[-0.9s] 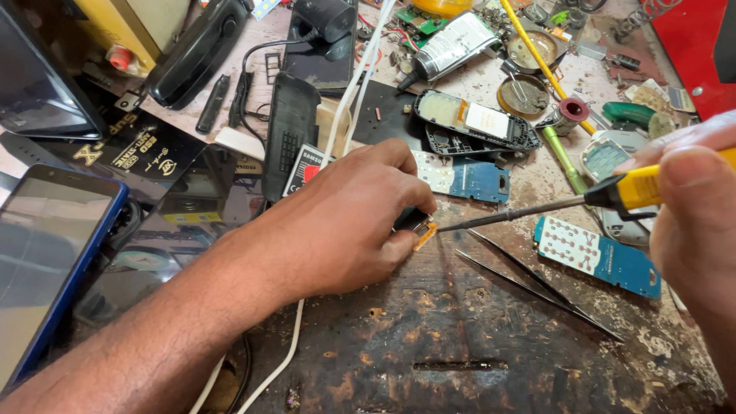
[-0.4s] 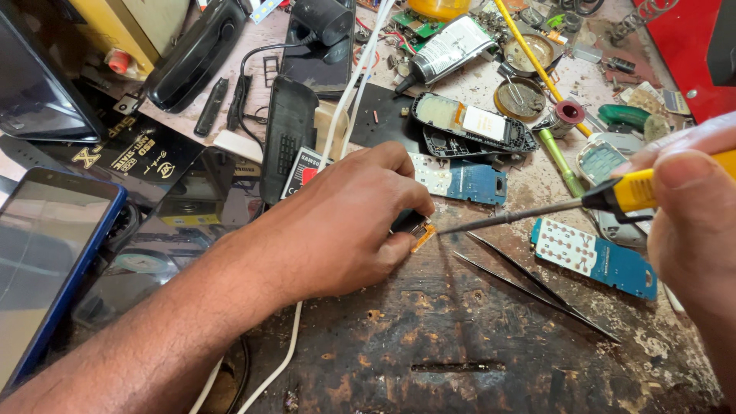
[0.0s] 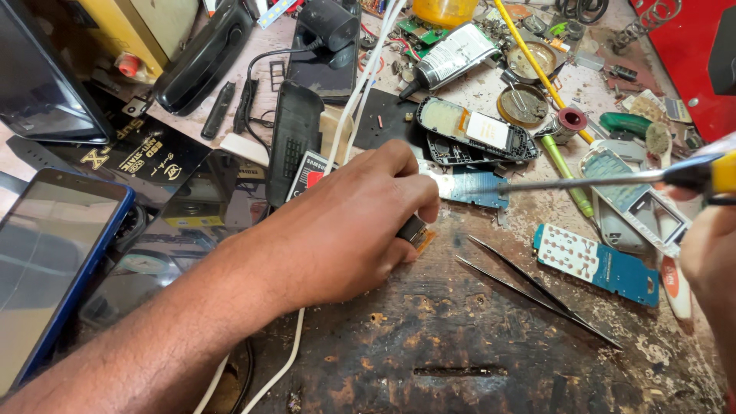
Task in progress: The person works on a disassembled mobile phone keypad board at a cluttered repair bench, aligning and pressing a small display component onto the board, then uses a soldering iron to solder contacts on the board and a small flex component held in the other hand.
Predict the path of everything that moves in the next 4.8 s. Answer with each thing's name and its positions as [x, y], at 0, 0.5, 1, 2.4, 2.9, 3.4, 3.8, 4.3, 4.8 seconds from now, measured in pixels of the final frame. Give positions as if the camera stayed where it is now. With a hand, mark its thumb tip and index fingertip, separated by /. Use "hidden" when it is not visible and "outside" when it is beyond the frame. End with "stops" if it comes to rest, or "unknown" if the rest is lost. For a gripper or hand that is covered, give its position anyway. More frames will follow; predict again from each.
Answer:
yellow soldering iron: [707, 175] [712, 121] [692, 204] [621, 214] [697, 181] [710, 133] [626, 144] [619, 141] [624, 139]
small display with orange flex: [415, 232] [450, 209] [425, 208] [407, 221] [409, 210] [453, 207] [470, 224] stops
left hand: [415, 261]/[430, 217] [481, 217]/[484, 210] [444, 204]/[450, 207] [409, 229]/[407, 219] [432, 226]/[424, 210] [483, 209]/[491, 184] [498, 225]/[496, 169] [499, 221]/[512, 208] [497, 218]/[508, 205]
right hand: [735, 172]/[701, 196] outside/[714, 197] outside/[706, 222] [687, 201]/[662, 203] [710, 172]/[668, 176] [622, 171]/[633, 142] [546, 225]/[612, 155] [548, 222]/[606, 147] [546, 230]/[609, 143]

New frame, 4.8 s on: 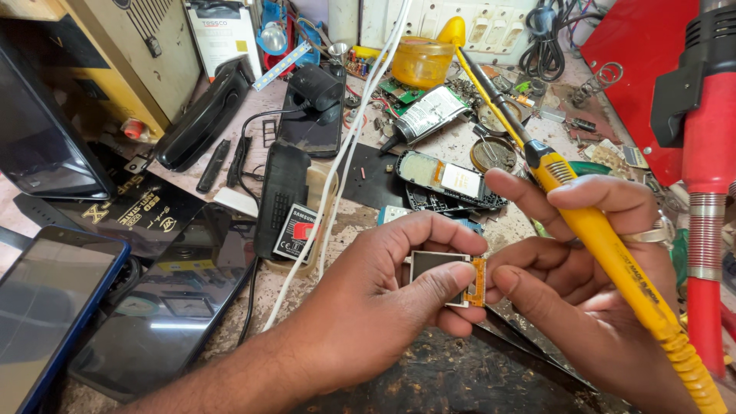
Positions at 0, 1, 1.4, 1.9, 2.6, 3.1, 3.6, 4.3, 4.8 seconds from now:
yellow soldering iron: [572, 198] [569, 200] [517, 226] [506, 202] [469, 236] [503, 229] [475, 240] stops
small display with orange flex: [444, 275] [449, 282] [373, 197] [383, 239] [396, 297] [397, 302] [397, 300] hidden hidden
blue phone keypad board: [397, 216] [397, 216] [397, 216] [436, 241] [419, 308] [421, 303] [430, 305] stops
left hand: [466, 269]/[479, 254] [478, 296]/[479, 255] [398, 202]/[394, 181] [406, 208]/[395, 206] [391, 326]/[398, 292] [388, 328]/[392, 305] [393, 330]/[400, 306] [394, 329]/[388, 314] [401, 336]/[403, 314]
right hand: [512, 279]/[559, 201] [509, 286]/[561, 204] [474, 333]/[485, 234] [469, 270]/[485, 206] [439, 331]/[448, 269] [468, 309]/[474, 246] [445, 332]/[450, 279] [450, 336]/[460, 273] [452, 340]/[456, 278]

